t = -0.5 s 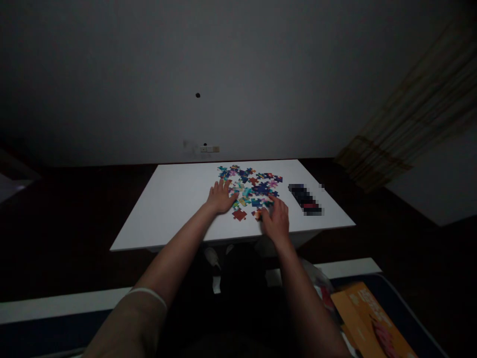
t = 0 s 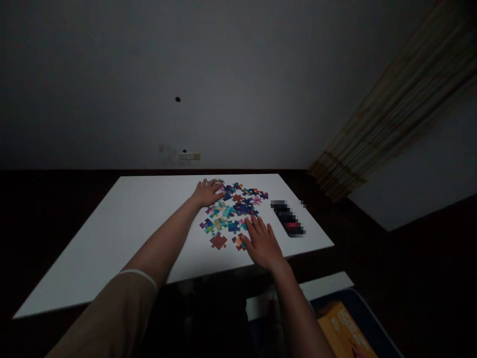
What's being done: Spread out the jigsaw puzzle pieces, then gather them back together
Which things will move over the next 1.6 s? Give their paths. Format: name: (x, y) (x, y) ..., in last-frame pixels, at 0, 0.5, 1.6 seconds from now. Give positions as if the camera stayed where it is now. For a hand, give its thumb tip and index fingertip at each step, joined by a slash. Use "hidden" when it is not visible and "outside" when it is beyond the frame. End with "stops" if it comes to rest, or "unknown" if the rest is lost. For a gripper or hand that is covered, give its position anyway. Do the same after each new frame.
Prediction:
left hand: (224, 194)/(221, 183) (225, 199)/(227, 190) (218, 183)/(221, 183)
right hand: (244, 237)/(248, 220) (253, 193)/(255, 190) (235, 195)/(234, 188)

